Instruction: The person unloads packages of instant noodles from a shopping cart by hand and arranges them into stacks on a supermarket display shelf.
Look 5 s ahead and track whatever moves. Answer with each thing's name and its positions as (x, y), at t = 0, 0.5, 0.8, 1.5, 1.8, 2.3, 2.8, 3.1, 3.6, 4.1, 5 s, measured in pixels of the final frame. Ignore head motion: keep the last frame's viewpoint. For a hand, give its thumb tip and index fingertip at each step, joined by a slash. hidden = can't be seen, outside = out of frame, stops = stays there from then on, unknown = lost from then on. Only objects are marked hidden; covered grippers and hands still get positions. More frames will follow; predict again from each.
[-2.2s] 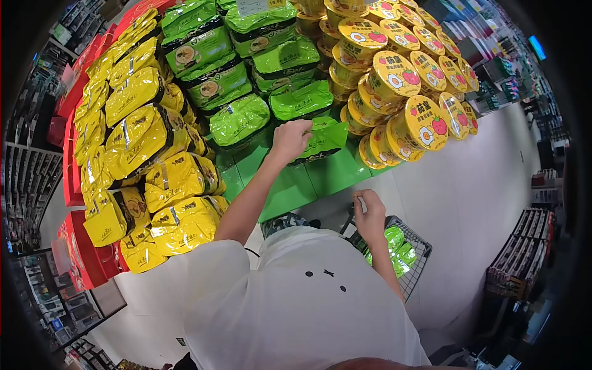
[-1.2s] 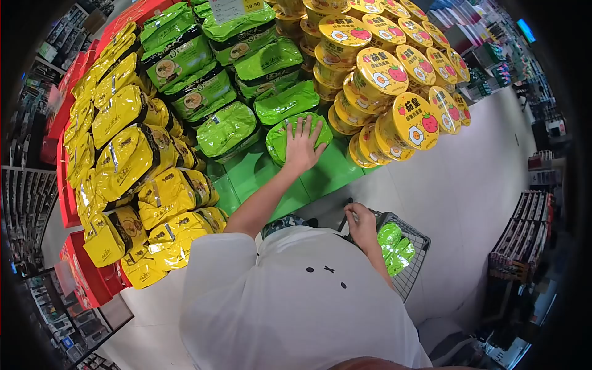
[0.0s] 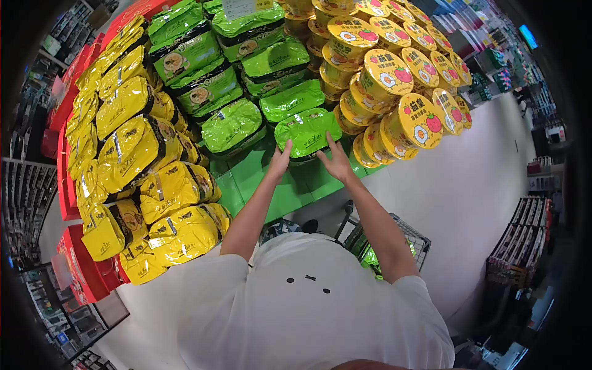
green instant noodle multipack: hidden (382, 289) (382, 289) (380, 289) (376, 267) (285, 216) (252, 205) (260, 196) (266, 194) (247, 156) (245, 152)
left hand: (290, 142)/(283, 140) (273, 150)/(265, 151) (288, 161)/(287, 164) (323, 198)/(323, 198) (339, 212)/(337, 213) (263, 211)/(269, 201) (260, 217)/(237, 204) (270, 207)/(250, 188) (254, 212)/(246, 211) (234, 173)/(233, 174) (238, 161)/(251, 162)
right hand: (318, 153)/(329, 130) (372, 243)/(372, 241) (378, 291)/(383, 294) (374, 305)/(375, 305) (388, 283)/(388, 280) (307, 214)/(298, 211) (272, 187)/(266, 178) (278, 204)/(270, 183) (290, 196)/(292, 192) (268, 157)/(270, 157) (316, 140)/(311, 143)

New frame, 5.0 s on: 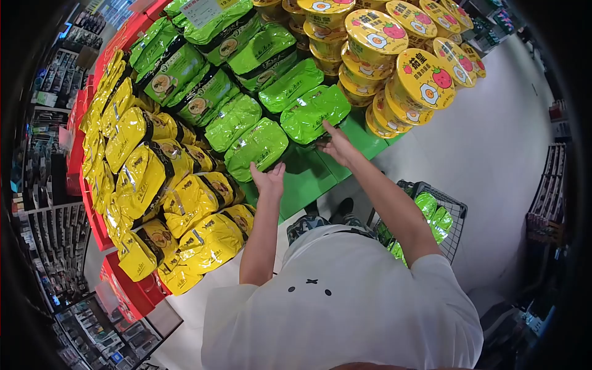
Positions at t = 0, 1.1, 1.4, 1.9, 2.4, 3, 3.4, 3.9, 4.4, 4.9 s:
green instant noodle multipack: (424, 205) (422, 210) (418, 213) (435, 216) (373, 191) (330, 158) (328, 159) (335, 151) (338, 144) (342, 150)
left hand: (251, 160)/(266, 157) (331, 181)/(334, 180) (332, 193)/(334, 191) (334, 193)/(340, 193) (333, 182)/(340, 180) (312, 175)/(315, 170) (312, 185)/(302, 176) (335, 171)/(326, 148) (333, 167)/(327, 145) (341, 175)/(333, 150)
right hand: (324, 121)/(321, 124) (408, 219)/(420, 222) (416, 220)/(419, 220) (442, 224)/(444, 225) (399, 197)/(401, 193) (344, 146)/(343, 143) (347, 149)/(344, 134) (335, 159)/(338, 134) (332, 156)/(337, 133) (438, 225)/(446, 226)

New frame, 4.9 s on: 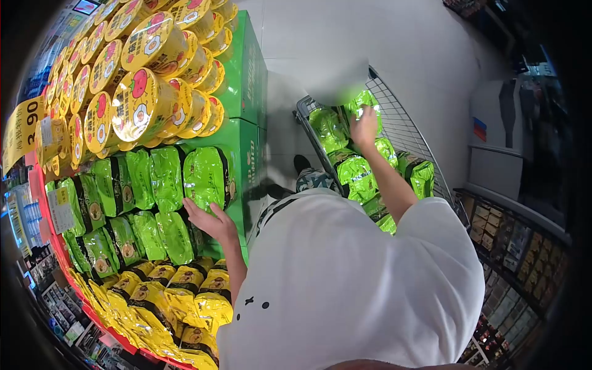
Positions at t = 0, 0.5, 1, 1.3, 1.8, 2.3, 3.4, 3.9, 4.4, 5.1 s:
green instant noodle multipack: (363, 111) (359, 113) (359, 111) (344, 112) (218, 247) (217, 250) (206, 248) (205, 233) (208, 238) (208, 238)
left hand: (211, 203)/(187, 199) (226, 199)/(205, 190) (206, 208)/(194, 222) (211, 194)/(218, 189) (218, 236)/(225, 223) (227, 261)/(225, 247) (206, 242)/(188, 243) (207, 240)/(191, 240) (197, 237)/(176, 240) (220, 207)/(200, 200)
right hand: (354, 114)/(362, 107) (366, 114)/(370, 113) (375, 106)/(376, 104) (370, 107)/(372, 106) (231, 230)/(222, 236) (207, 255)/(203, 260) (206, 241)/(186, 236) (208, 240)/(190, 233) (341, 133)/(342, 134) (390, 162)/(390, 157)

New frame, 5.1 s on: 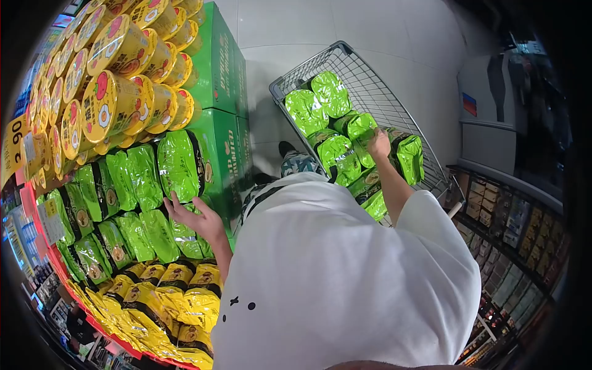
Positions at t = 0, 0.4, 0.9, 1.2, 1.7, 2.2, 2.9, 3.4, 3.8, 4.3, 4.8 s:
green instant noodle multipack: (360, 132) (372, 124) (216, 195) (147, 262) (123, 270) (122, 264) (126, 258) (126, 248) stops
left hand: (193, 198)/(173, 193) (197, 197)/(178, 191) (236, 217)/(176, 186) (192, 249)/(158, 264) unknown
right hand: (374, 139)/(374, 134) (392, 122)/(393, 119) (245, 151)/(227, 154) (133, 243)/(127, 250) (108, 269)/(106, 269) (134, 276)/(121, 283) (140, 259)/(123, 271) (114, 243)/(107, 232) (113, 241)/(103, 237) (146, 227)/(139, 226) (321, 129)/(320, 126)

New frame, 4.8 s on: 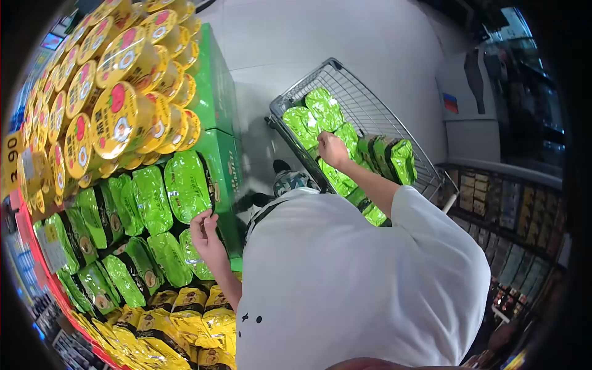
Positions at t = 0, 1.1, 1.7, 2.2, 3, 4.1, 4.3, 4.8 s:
green instant noodle multipack: (398, 160) (407, 150) (244, 190) (116, 263) (111, 223) (113, 214) stops
left hand: (206, 217)/(209, 213) (271, 167)/(271, 161) (223, 198)/(219, 181) (167, 269)/(166, 255) (131, 220)/(111, 233) (200, 211)/(205, 220) (217, 183)/(221, 192) (256, 182)/(252, 181)
right hand: (322, 142)/(320, 139) (425, 150)/(425, 152) (285, 168)/(273, 170) (99, 236)/(101, 237) (119, 215)/(103, 225) (354, 152)/(358, 152) (344, 173)/(354, 163) (342, 172)/(345, 167)

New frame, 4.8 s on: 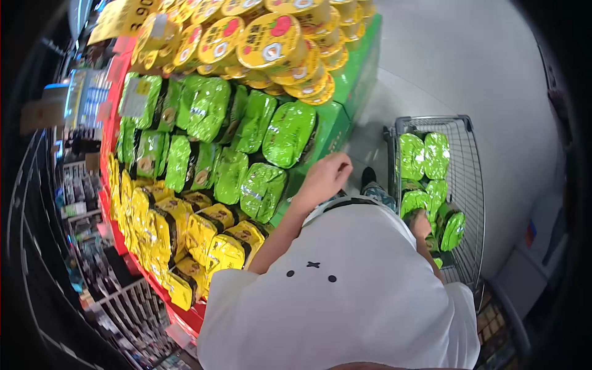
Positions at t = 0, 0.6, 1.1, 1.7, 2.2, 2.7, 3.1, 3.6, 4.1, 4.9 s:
green instant noodle multipack: (415, 208) (423, 202) (429, 202) (311, 185) (205, 195) (209, 182) (201, 178) (205, 173) (210, 172) (210, 172)
left hand: (349, 168)/(347, 166) (335, 177)/(331, 175) (330, 177)/(327, 176) (306, 183)/(308, 176) (230, 211)/(228, 206) (236, 196)/(238, 194) (208, 212)/(196, 207) (207, 181)/(191, 182) (197, 188)/(181, 190) (323, 152)/(321, 158)
right hand: (414, 217)/(419, 215) (426, 210)/(428, 211) (444, 212)/(448, 213) (329, 184)/(322, 179) (183, 186)/(179, 185) (182, 183)/(179, 181) (212, 189)/(191, 182) (207, 174)/(192, 160) (257, 174)/(242, 163) (441, 215)/(449, 213)

